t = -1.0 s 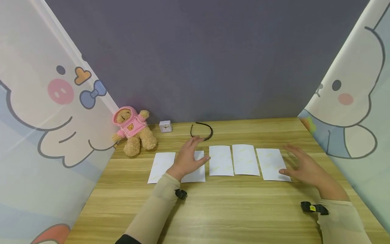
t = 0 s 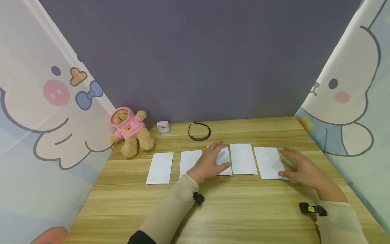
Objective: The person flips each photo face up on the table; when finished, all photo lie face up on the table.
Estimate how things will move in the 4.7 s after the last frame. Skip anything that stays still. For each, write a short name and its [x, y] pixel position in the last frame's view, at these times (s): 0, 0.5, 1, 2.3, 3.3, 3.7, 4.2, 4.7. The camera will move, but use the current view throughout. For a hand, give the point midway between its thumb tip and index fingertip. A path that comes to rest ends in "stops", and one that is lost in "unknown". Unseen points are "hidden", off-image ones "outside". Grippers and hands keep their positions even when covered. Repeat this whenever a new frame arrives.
sunset silhouette photo: [271, 163] [271, 163] [271, 163] [269, 162] [266, 152] [269, 151] [273, 153] [273, 156]
left hand: [230, 156] [242, 162] [253, 169] [261, 177] [262, 168] [262, 163] stops
right hand: [283, 166] [281, 168] [280, 170] [278, 177] [285, 160] [291, 154] [292, 152] [294, 150]

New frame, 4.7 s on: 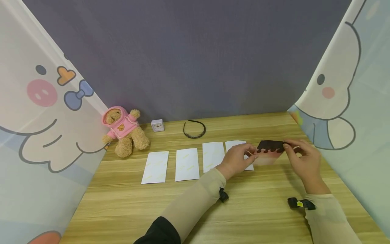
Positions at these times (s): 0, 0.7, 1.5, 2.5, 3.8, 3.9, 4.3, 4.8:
sunset silhouette photo: [269, 152] [265, 153] [261, 154] [261, 157] [259, 152] [259, 152] [258, 151] [259, 146]
left hand: [260, 157] [254, 158] [249, 150] [248, 149] stops
right hand: [289, 145] [286, 143] [283, 146] [281, 151] [279, 150] stops

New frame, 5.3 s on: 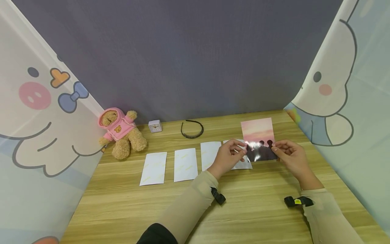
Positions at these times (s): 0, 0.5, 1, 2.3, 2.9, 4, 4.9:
sunset silhouette photo: [259, 140] [258, 141] [259, 141] [263, 146] [263, 152] stops
left hand: [249, 150] [247, 151] [248, 151] [255, 155] [256, 161] [257, 163] [248, 160]
right hand: [277, 149] [274, 150] [275, 150] [279, 150] [277, 155] [277, 159] [273, 156]

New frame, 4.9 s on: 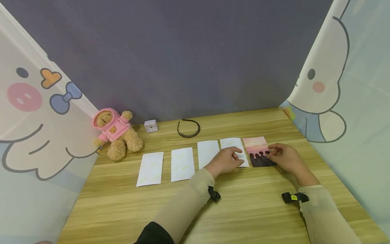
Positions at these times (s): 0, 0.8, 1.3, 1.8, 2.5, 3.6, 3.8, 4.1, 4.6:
left hand: [245, 159] [231, 165] [229, 165] [236, 169] [235, 170] [233, 167] [231, 166] [231, 162] [231, 158]
right hand: [270, 154] [249, 159] [239, 163] [240, 165] [241, 165] [242, 166] [242, 165] [242, 163] [244, 162]

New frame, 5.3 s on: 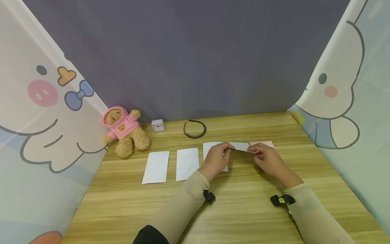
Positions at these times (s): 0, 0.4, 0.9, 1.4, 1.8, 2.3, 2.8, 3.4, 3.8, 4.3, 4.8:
dark steak dish photo: [240, 147] [241, 146] [242, 149] [242, 146] [243, 145] [243, 144] [243, 145] [244, 146] [244, 151] [243, 158] [242, 154]
left hand: [234, 151] [234, 147] [233, 142] [232, 143] [234, 148] [232, 150] [232, 150] [231, 149] [231, 151] [232, 153] [230, 147]
right hand: [253, 154] [254, 151] [254, 152] [254, 151] [255, 150] [256, 150] [256, 151] [260, 145] [260, 145] [258, 148] [261, 148]

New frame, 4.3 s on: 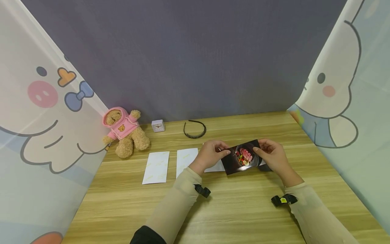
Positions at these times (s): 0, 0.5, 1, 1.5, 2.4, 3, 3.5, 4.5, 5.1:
dark steak dish photo: [243, 157] [242, 154] [240, 147] [237, 146] [235, 146] [236, 142] [240, 137] [239, 134] [239, 133]
left hand: [232, 152] [230, 147] [228, 148] [227, 145] [225, 141] [225, 141] [229, 144] [228, 143] [228, 140]
right hand: [258, 148] [261, 148] [261, 147] [256, 149] [253, 155] [252, 154] [252, 154] [255, 146] [256, 145]

